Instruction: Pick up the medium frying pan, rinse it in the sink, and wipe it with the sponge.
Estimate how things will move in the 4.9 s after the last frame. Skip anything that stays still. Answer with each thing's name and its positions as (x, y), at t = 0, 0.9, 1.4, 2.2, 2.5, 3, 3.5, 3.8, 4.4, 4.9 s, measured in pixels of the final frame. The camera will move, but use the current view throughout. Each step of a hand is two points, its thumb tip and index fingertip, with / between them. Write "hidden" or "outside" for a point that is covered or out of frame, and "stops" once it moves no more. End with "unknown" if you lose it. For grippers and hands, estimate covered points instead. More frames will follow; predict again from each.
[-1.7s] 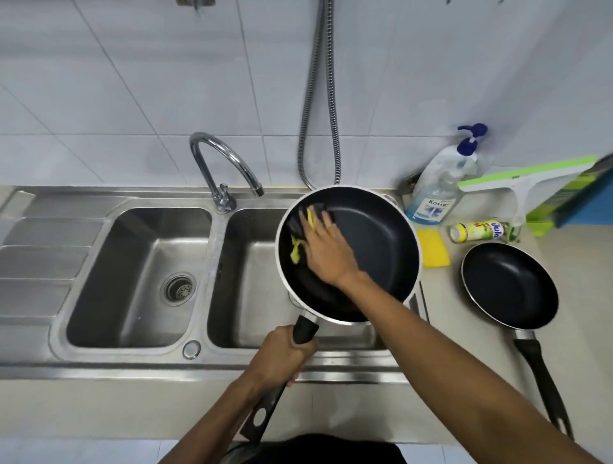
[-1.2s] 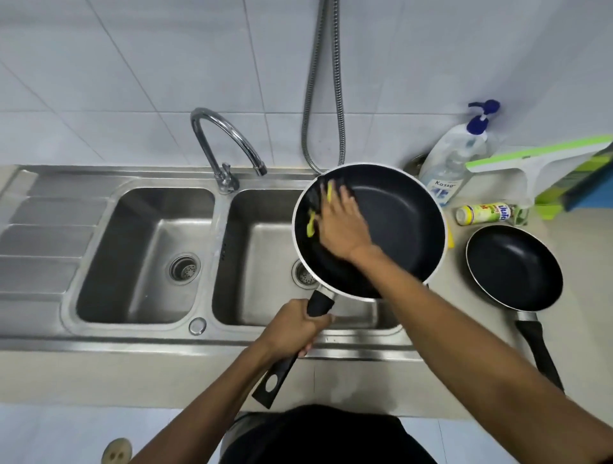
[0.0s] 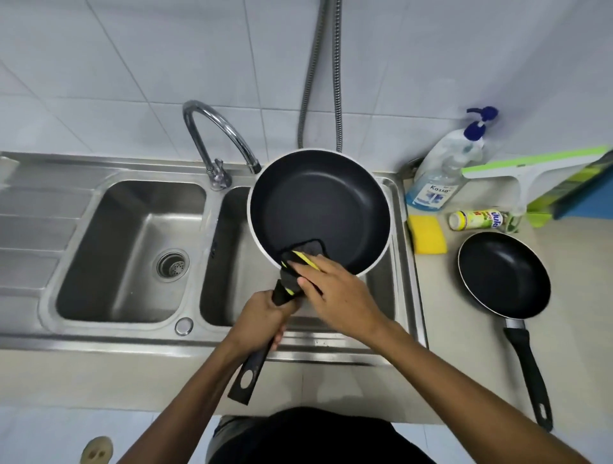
black frying pan with white rim: (320, 213) (349, 265) (346, 255) (323, 254) (339, 247) (326, 245) (300, 230) (306, 240) (338, 253) (379, 315)
black and yellow cloth: (300, 263) (260, 241) (326, 305) (335, 284) (289, 228) (317, 293) (418, 329) (428, 340) (432, 354) (432, 354)
left hand: (301, 299)/(286, 317) (306, 335)/(281, 351) (312, 331)/(287, 351) (296, 330)/(277, 344) (310, 329)/(285, 345) (306, 321)/(285, 339) (305, 305)/(285, 330) (311, 314)/(294, 338) (355, 334)/(348, 366) (417, 412)/(443, 430)
right hand: (300, 278)/(288, 258) (273, 243)/(258, 241) (343, 319)/(324, 310) (333, 296)/(326, 275) (288, 233)/(284, 213) (320, 292)/(314, 285) (425, 314)/(415, 308) (423, 360)/(423, 335) (371, 382)/(376, 351) outside/(434, 433)

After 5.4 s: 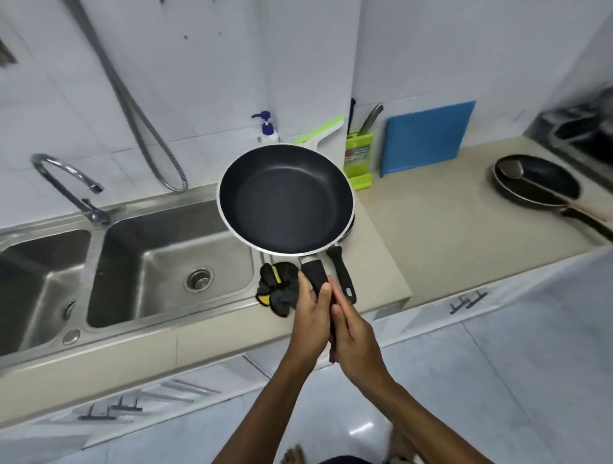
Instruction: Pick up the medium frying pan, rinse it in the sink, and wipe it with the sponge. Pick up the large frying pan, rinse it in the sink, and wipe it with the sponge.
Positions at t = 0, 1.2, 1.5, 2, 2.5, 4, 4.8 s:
black frying pan with white rim: (285, 199) (456, 189) (452, 191) (446, 194) (441, 201) (443, 201) (456, 199)
left hand: (328, 281)/(314, 266) (491, 229)/(488, 228) (485, 231)/(482, 225) (481, 236)/(473, 229) (477, 249)/(470, 241) (481, 235)/(467, 233) (588, 202)/(594, 216)
right hand: (334, 308)/(332, 281) (499, 237)/(491, 230) (496, 239)/(486, 232) (492, 243)/(482, 237) (482, 257)/(476, 246) (507, 250)/(502, 245) outside/(601, 215)

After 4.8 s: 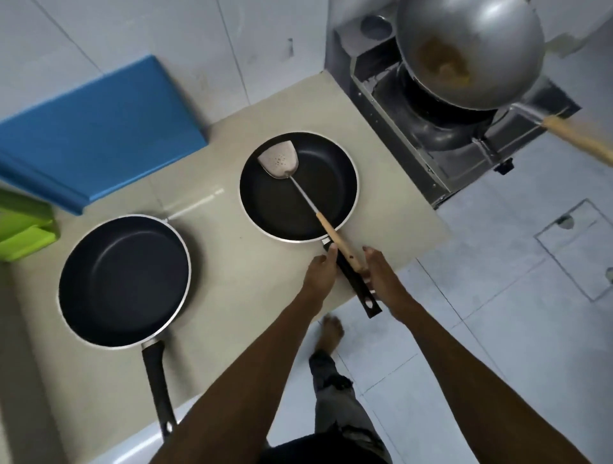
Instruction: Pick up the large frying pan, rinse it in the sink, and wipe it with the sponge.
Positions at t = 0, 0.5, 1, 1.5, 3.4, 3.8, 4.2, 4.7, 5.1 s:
black frying pan with white rim: (299, 187) (303, 182) (248, 198) outside outside outside outside outside outside
metal spatula with wooden handle: (311, 205) (312, 203) (260, 216) outside outside outside outside outside outside
left hand: (334, 244)/(343, 263) (327, 226)/(353, 247) (290, 256)/(314, 275) outside/(35, 463) outside outside outside outside outside
right hand: (367, 246)/(359, 252) (351, 247)/(346, 283) (314, 286)/(302, 288) outside outside outside outside outside outside

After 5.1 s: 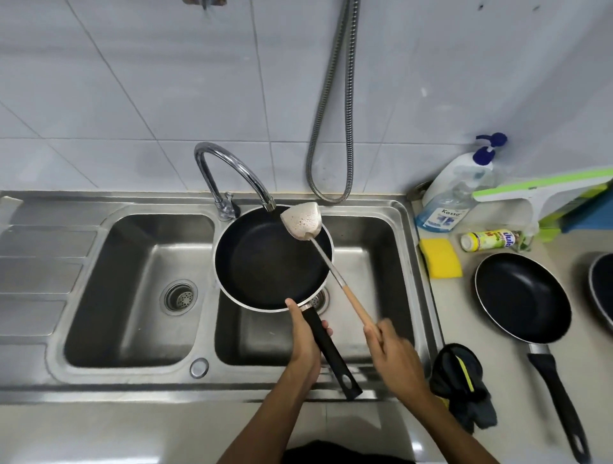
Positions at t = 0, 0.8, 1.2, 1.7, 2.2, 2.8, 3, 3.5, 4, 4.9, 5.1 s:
metal spatula with wooden handle: (335, 273) (368, 293) (365, 295) stops
left hand: (290, 296)/(320, 315) (294, 296)/(320, 315) (295, 295)/(318, 317) (294, 298)/(328, 313) (308, 323)/(302, 344) (238, 220)/(236, 201) (238, 246)/(232, 224) (241, 248)/(232, 225) (223, 248)/(232, 222) (226, 207)/(242, 184) (247, 205)/(254, 186)
right hand: (367, 329)/(376, 339) (378, 323)/(383, 332) (375, 328)/(380, 336) (313, 333)/(314, 308) (312, 336)/(315, 311) stops

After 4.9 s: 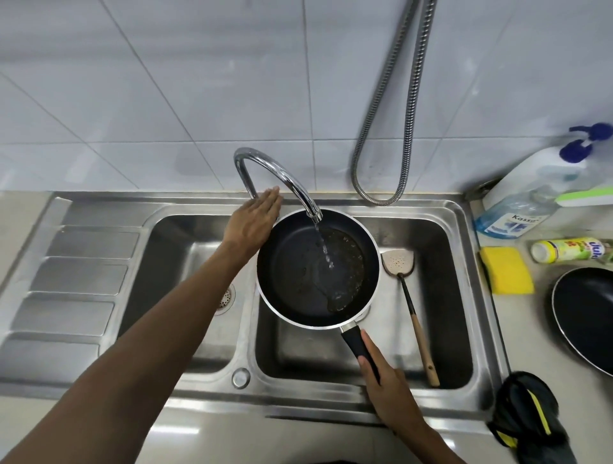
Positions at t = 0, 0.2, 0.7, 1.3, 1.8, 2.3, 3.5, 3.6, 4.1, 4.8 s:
black frying pan with white rim: (318, 269) (319, 267) (318, 266) (318, 268) (316, 270) (319, 271) (334, 279) (332, 281) (328, 279) (327, 275)
yellow sponge: (506, 270) (506, 270) (506, 270) (506, 270) (506, 270) (503, 263) (297, 290) (302, 265) (301, 269) (327, 249)
left hand: (266, 212)/(281, 187) (287, 209)/(293, 187) (315, 214)/(300, 177) (350, 337)/(358, 362) (353, 328)/(370, 350) (352, 328)/(357, 352) (329, 377)/(322, 394) (324, 381)/(317, 399) (319, 374)/(313, 390) (318, 373)/(311, 389)
right hand: (358, 359)/(361, 330) (359, 357)/(362, 329) (360, 358)/(362, 332) (370, 361)/(367, 355) (366, 364)/(365, 351) (493, 278)/(506, 267) (308, 312)/(292, 294) (310, 283)/(298, 265) (310, 287)/(298, 268) (338, 266)/(325, 250)

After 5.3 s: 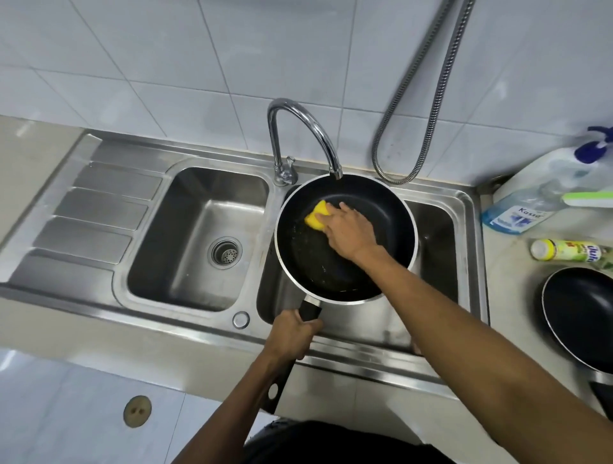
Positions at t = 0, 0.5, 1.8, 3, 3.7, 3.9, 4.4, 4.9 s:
black frying pan with white rim: (346, 238) (350, 238) (330, 242) (272, 253) (327, 253) (348, 252) (353, 242) (374, 237)
yellow sponge: (319, 216) (300, 256) (339, 239) hidden (459, 232) (499, 245) (502, 241) (525, 256)
left hand: (318, 325)/(312, 336) (321, 325)/(315, 332) (309, 328)/(298, 343) (273, 354)/(260, 363) (316, 346)/(308, 357) (336, 346)/(331, 354) (347, 333)/(348, 342) (382, 315)/(379, 336)
right hand: (327, 229)/(316, 215) (312, 268)/(300, 253) (338, 233)/(330, 212) (365, 231)/(359, 244) (447, 240)/(463, 223) (486, 252)/(507, 238) (483, 249)/(510, 242) (396, 315)/(393, 311)

